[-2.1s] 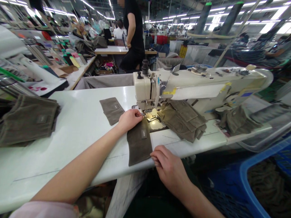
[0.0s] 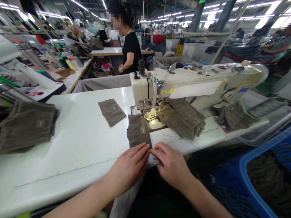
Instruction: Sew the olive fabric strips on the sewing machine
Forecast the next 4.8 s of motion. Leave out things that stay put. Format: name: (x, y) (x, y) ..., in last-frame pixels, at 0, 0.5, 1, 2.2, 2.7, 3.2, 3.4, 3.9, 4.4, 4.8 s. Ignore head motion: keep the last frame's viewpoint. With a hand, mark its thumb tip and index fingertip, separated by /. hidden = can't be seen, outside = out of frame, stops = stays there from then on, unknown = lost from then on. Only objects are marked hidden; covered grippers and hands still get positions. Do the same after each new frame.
olive fabric strip with label: (139, 134) (138, 124) (135, 116) (130, 105) (114, 109) (112, 111) stops
olive fabric strip with label: hidden hidden hidden (182, 113) (206, 108) (160, 179) (166, 162) (158, 154) (151, 150) (139, 158)
small dark thread snips: (156, 160) (155, 146) hidden (194, 118) hidden hidden hidden (188, 132) (190, 139) (170, 170)
left hand: (146, 161)/(152, 154) (147, 147)/(150, 141) (145, 134)/(148, 129) (141, 120)/(143, 116) (120, 124)/(124, 118) (156, 165)/(167, 155) (160, 164)/(159, 158) (148, 149)/(147, 151) (134, 133)/(130, 137) (136, 127)/(136, 129)
right hand: (159, 159)/(150, 153) (156, 143)/(148, 141) (172, 134)/(164, 131) (192, 118)/(188, 114) (219, 113)/(219, 105) (190, 177)/(179, 179) (180, 140)/(179, 130) (170, 134)/(169, 129) (175, 140)/(176, 143) (157, 170)/(155, 170)

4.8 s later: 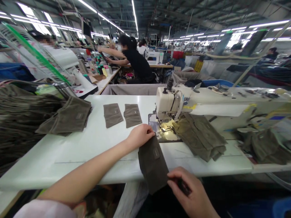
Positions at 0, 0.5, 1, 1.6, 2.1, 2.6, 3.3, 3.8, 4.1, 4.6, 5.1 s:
olive fabric strip with label: (153, 165) (154, 151) (155, 150) (156, 149) (155, 147) (156, 138) (156, 136) (156, 127) (154, 123) (153, 117) (151, 114)
small dark thread snips: (184, 186) hidden hidden hidden hidden (172, 177) (174, 166) (210, 153) (221, 151) (222, 151) (230, 157)
left hand: (153, 134)/(152, 136) (155, 126)/(153, 129) (158, 125)/(155, 127) (158, 125)/(155, 126) (158, 124)/(155, 126) (163, 154)/(162, 155) (160, 163)/(165, 157) (161, 151)/(165, 145) (160, 144)/(163, 139) (160, 134)/(161, 131) (159, 130)/(161, 127)
right hand: (171, 181)/(168, 181) (172, 170)/(167, 170) (173, 169)/(168, 168) (173, 169)/(168, 169) (172, 169)/(167, 168) (173, 172)/(166, 167) (177, 164)/(169, 159) (207, 149)/(199, 144) (217, 147)/(210, 140) (220, 148)/(212, 141) (216, 145)/(210, 141)

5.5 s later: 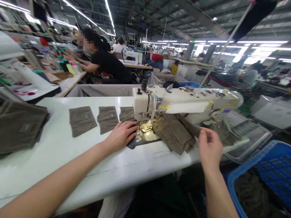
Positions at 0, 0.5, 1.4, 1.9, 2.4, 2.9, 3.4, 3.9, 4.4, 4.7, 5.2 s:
olive fabric strip with label: (128, 116) (117, 119) stops
olive fabric strip with label: (189, 126) (187, 143) (136, 162) (136, 158) (135, 155) (135, 154) (134, 154) (135, 152) (135, 146) (135, 145) (135, 138)
small dark thread snips: (205, 154) (217, 163) (167, 173) (160, 177) hidden hidden hidden hidden (153, 182) (152, 175) (157, 164)
left hand: (137, 133)/(140, 129) (128, 145)/(131, 141) (135, 134)/(133, 134) (137, 130)/(137, 133) (137, 129)/(136, 131) (137, 128)/(135, 130) (137, 128)/(135, 130) (137, 127)/(135, 129) (136, 180)/(145, 170) (140, 175)/(146, 166) (142, 166)/(146, 159)
right hand: (202, 131)/(198, 129) (204, 145)/(203, 138) (153, 169)/(152, 173) (150, 174)/(148, 170) (151, 172)/(146, 173) (151, 169)/(147, 172) (151, 169)/(147, 173) (151, 168)/(147, 172) (155, 178)/(145, 171) (152, 171)/(145, 167) (159, 162)/(151, 158)

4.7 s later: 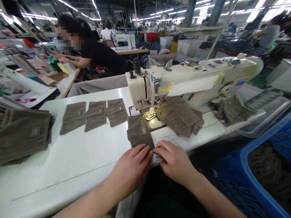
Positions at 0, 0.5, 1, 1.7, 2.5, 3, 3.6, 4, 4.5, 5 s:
olive fabric strip with label: (140, 134) (139, 128) (137, 122) (135, 117) (131, 110) (129, 107) (127, 107) (128, 120) (125, 151) (110, 135)
small dark thread snips: (161, 159) (164, 150) (196, 127) (195, 127) hidden hidden hidden (144, 149) hidden hidden
left hand: (148, 161)/(153, 153) (149, 153)/(152, 146) (148, 145)/(150, 140) (144, 136)/(147, 132) (143, 126)/(144, 124) (142, 122)/(143, 120) (140, 122)/(138, 113) (124, 129)/(120, 117) (126, 183)/(127, 166) (110, 159)/(115, 154)
right hand: (161, 156)/(153, 153) (166, 147)/(157, 144) (192, 124)/(188, 119) (192, 123)/(187, 119) (164, 144)/(160, 145) (164, 144)/(160, 145) (162, 145)/(160, 146) (138, 147)/(134, 148) (128, 127)/(128, 126) (106, 113)/(108, 112)

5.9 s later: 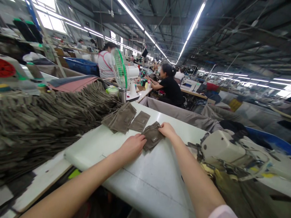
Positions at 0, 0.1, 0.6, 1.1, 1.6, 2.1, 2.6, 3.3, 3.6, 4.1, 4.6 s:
olive fabric strip with label: (153, 136) (154, 140) (155, 136) (142, 123) (143, 133) (144, 156) (146, 155) (136, 162) (129, 126) (122, 121) (129, 136)
stack of olive fabric strips: (121, 118) (121, 118) (121, 118) (121, 118) (121, 118) (121, 118) (121, 118) (121, 118) (121, 118) (120, 119) (128, 134)
left hand: (142, 145)/(146, 145) (143, 152)/(147, 149) (143, 148)/(143, 150) (144, 135)/(137, 132) (143, 124)/(144, 116) (141, 132)/(147, 124) (137, 126)/(143, 119) (139, 147)/(146, 135) (120, 127)/(123, 118) (123, 115)/(117, 113) (133, 127)/(125, 121)
right hand: (158, 128)/(160, 126) (158, 130)/(161, 127) (156, 124)/(158, 122) (141, 114)/(143, 112) (150, 117)/(150, 112) (151, 125)/(152, 122) (162, 133)/(155, 134) (146, 136)/(144, 128) (135, 109)/(137, 107) (127, 108)/(129, 106) (141, 122)/(142, 122)

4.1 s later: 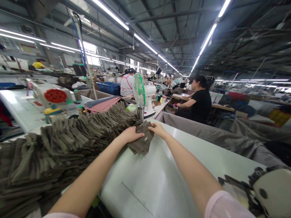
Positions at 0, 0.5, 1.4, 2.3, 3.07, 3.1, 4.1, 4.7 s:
olive fabric strip with label: (142, 140) (150, 158) (163, 201) hidden hidden hidden hidden hidden
stack of olive fabric strips: (140, 137) (149, 156) (165, 184) outside outside outside outside outside
left hand: (144, 134)/(138, 131) (155, 149)/(145, 140) (168, 180)/(163, 161) outside outside outside outside outside
right hand: (147, 125)/(148, 123) (162, 142)/(163, 141) (189, 179)/(192, 166) outside outside outside unknown

